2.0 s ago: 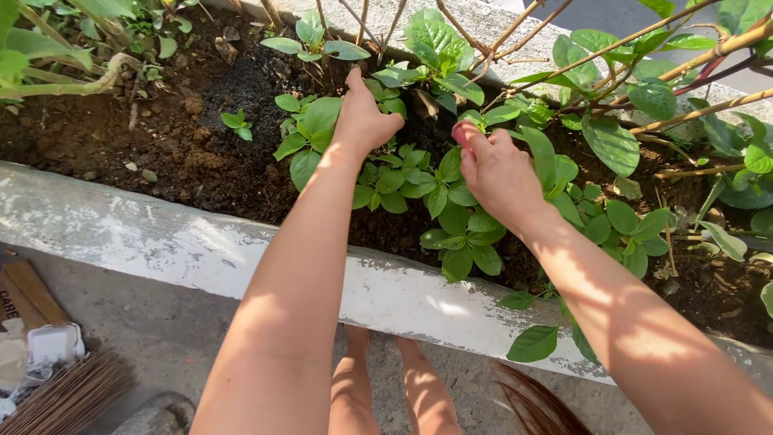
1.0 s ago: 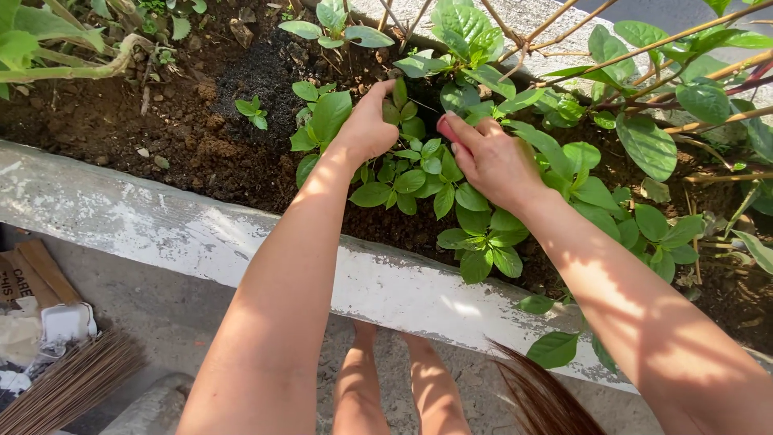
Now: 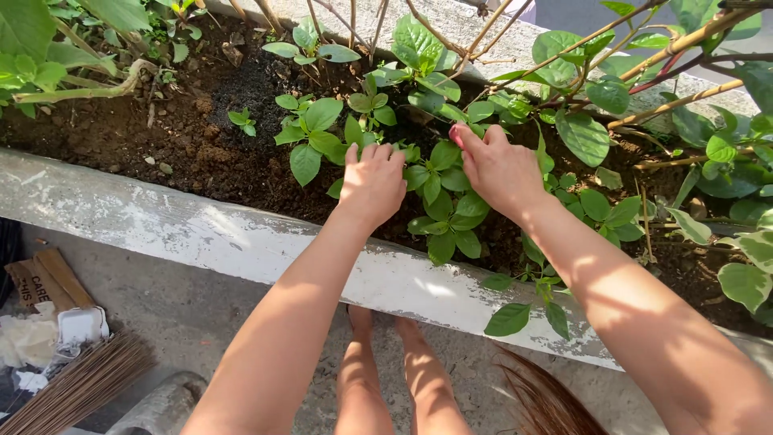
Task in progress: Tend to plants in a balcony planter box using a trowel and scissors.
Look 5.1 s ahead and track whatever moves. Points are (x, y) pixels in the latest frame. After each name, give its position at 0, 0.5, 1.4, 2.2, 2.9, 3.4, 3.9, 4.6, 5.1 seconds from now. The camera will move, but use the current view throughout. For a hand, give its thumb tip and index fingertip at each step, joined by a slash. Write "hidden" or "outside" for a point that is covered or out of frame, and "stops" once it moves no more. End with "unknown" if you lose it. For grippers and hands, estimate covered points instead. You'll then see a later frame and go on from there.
pink-handled trowel: (455, 130) (480, 133) (448, 188) (470, 171) (463, 205) (448, 173) (451, 138) (425, 149) (443, 151)
left hand: (400, 184)/(396, 164) (372, 158)/(383, 103) (390, 192)/(381, 158) (368, 198)/(366, 157) (408, 204)/(414, 180) (383, 174)/(393, 141) (380, 172)/(387, 142) (372, 165)/(384, 137) (358, 162)/(353, 122)
right hand: (463, 154)/(455, 131) (490, 164)/(481, 134) (463, 223)/(472, 193) (480, 204)/(493, 167) (469, 237)/(468, 212) (450, 204)/(457, 169) (458, 172)/(459, 136) (445, 179)/(429, 146) (457, 183)/(446, 151)

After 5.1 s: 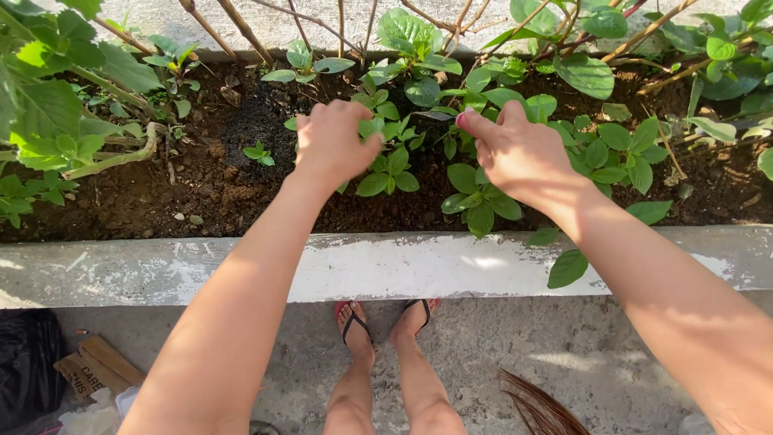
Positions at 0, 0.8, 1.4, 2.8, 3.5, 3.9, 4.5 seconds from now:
pink-handled trowel: (460, 120) (454, 122) (459, 102) (460, 95) (522, 130) (623, 152) (710, 203)
tiny green weed sprig: hidden hidden hidden hidden hidden (481, 248) (502, 267)
left hand: (380, 156)/(364, 122) (430, 151)/(421, 126) (388, 93)/(389, 87) (387, 83)/(388, 85) (408, 167)/(407, 165) (477, 251)/(472, 251) (490, 266)/(497, 260)
right hand: (482, 145)/(462, 120) (464, 143)/(463, 115) (467, 131)/(477, 101) (474, 119)/(476, 92) (540, 163)/(548, 127) (651, 189)/(658, 151) (735, 228)/(730, 203)

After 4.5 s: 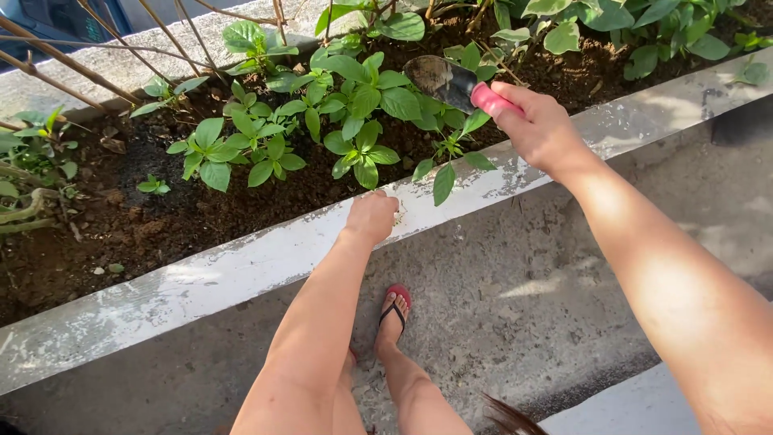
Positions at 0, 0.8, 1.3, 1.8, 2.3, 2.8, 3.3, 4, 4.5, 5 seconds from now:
pink-handled trowel: (472, 92) (472, 129) (455, 89) (402, 65) (427, 60) (512, 84) (582, 155) (586, 173) (594, 134) (613, 135)
tiny green weed sprig: (396, 214) (397, 205) (379, 217) (379, 217) (379, 217) (379, 217) (379, 217) hidden hidden hidden
left hand: (387, 217)/(393, 210) (395, 207)/(391, 192) (320, 162)/(315, 154) (277, 121)/(272, 115) (323, 98)/(320, 93) (372, 112)/(365, 102) (442, 136)/(437, 116) (530, 182)/(518, 164) (573, 118)/(568, 93) (579, 118)/(579, 92)
right hand: (485, 102)/(494, 89) (477, 138)/(484, 119) (466, 101)/(476, 83) (426, 92)/(428, 63) (448, 90)/(449, 69) (524, 112)/(513, 102) (581, 171)/(561, 172) (582, 176)/(569, 181) (605, 134)/(601, 133) (632, 134)/(644, 133)

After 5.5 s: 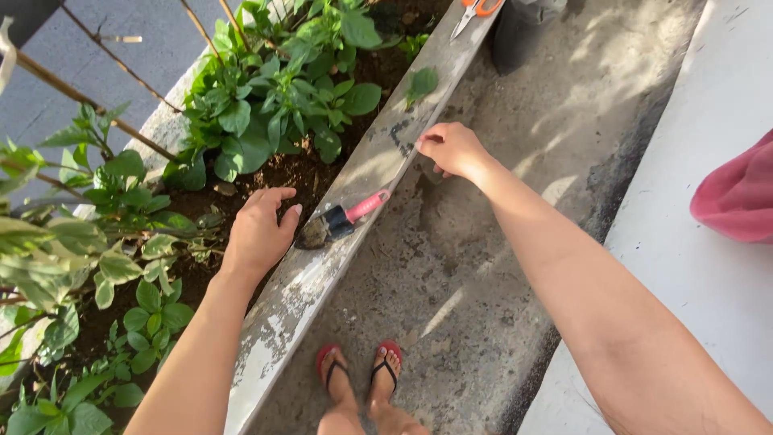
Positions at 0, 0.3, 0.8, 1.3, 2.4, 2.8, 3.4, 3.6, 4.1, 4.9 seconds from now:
orange-handled scissors: (472, 10) (472, 10) (472, 10) outside outside (418, 4) (284, 166) (249, 213) (120, 416) outside
left hand: (297, 208)/(289, 190) (296, 175)/(289, 158) (268, 155)/(266, 143) (337, 64)/(330, 56) (301, 93)/(284, 82) (249, 191)/(231, 188) (213, 373)/(196, 372) (195, 407)/(183, 405) outside outside
right hand: (417, 144)/(421, 142) (437, 145)/(440, 140) (475, 121)/(471, 114) (503, 21)/(483, 13) outside (433, 14)/(420, 6) (308, 154)/(291, 138) (274, 197)/(249, 175) (148, 384)/(158, 358) outside/(110, 431)

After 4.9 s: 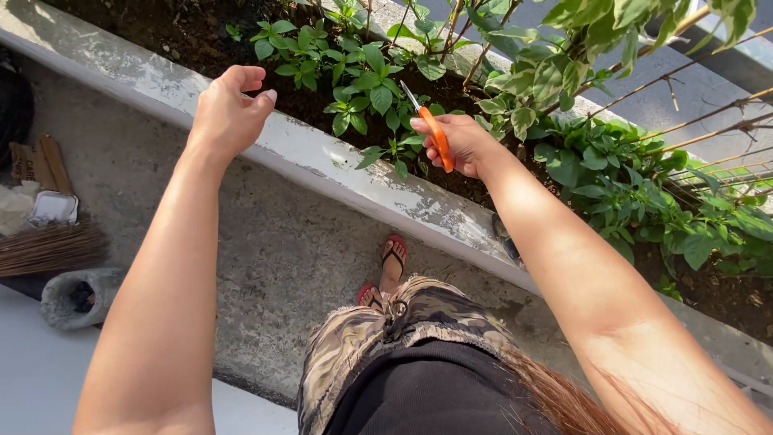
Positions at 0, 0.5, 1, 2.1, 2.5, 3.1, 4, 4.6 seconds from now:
orange-handled scissors: (428, 121) (408, 97) (403, 73) (404, 77) (400, 80) (401, 78) (399, 78) (350, 83)
green leaf with holes: hidden hidden hidden (390, 67) (393, 68) (391, 67) (387, 69) (289, 71)
left hand: (273, 96)/(258, 72) (277, 45)/(273, 34) (294, 40)/(296, 33) (382, 58)/(387, 63) (382, 52)/(389, 60) (379, 55)/(388, 70) (373, 54)/(377, 68) (266, 52)/(276, 62)
right hand: (415, 121)/(418, 128) (395, 87)/(401, 101) (397, 70)/(400, 73) (401, 69)/(403, 82) (393, 64)/(395, 84) (397, 65)/(398, 82) (391, 70)/(395, 84) (341, 80)/(351, 83)

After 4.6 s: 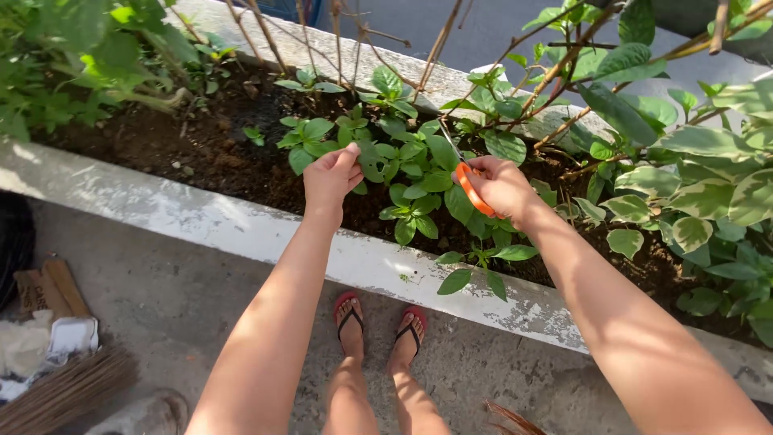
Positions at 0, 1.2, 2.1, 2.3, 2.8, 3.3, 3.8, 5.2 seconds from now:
orange-handled scissors: (464, 175) (285, 231) (285, 221) (312, 217) (371, 190) (382, 153) (410, 125) (408, 139)
green leaf with holes: (376, 161) (233, 234) (216, 245) (216, 243) (227, 241) (237, 239) stops
left hand: (350, 144)/(357, 150) (243, 263)/(209, 242) (199, 272)/(190, 259) (196, 261)/(193, 251) (173, 220)/(178, 204) (284, 134)/(286, 124) (343, 120)/(348, 111) (382, 112)/(392, 122)
right hand: (456, 175)/(461, 171) (269, 240)/(282, 232) (269, 229)/(282, 221) (297, 228)/(307, 218) (356, 200)/(364, 194) (373, 152)/(376, 158) (402, 121)/(407, 130) (395, 125)/(403, 147)

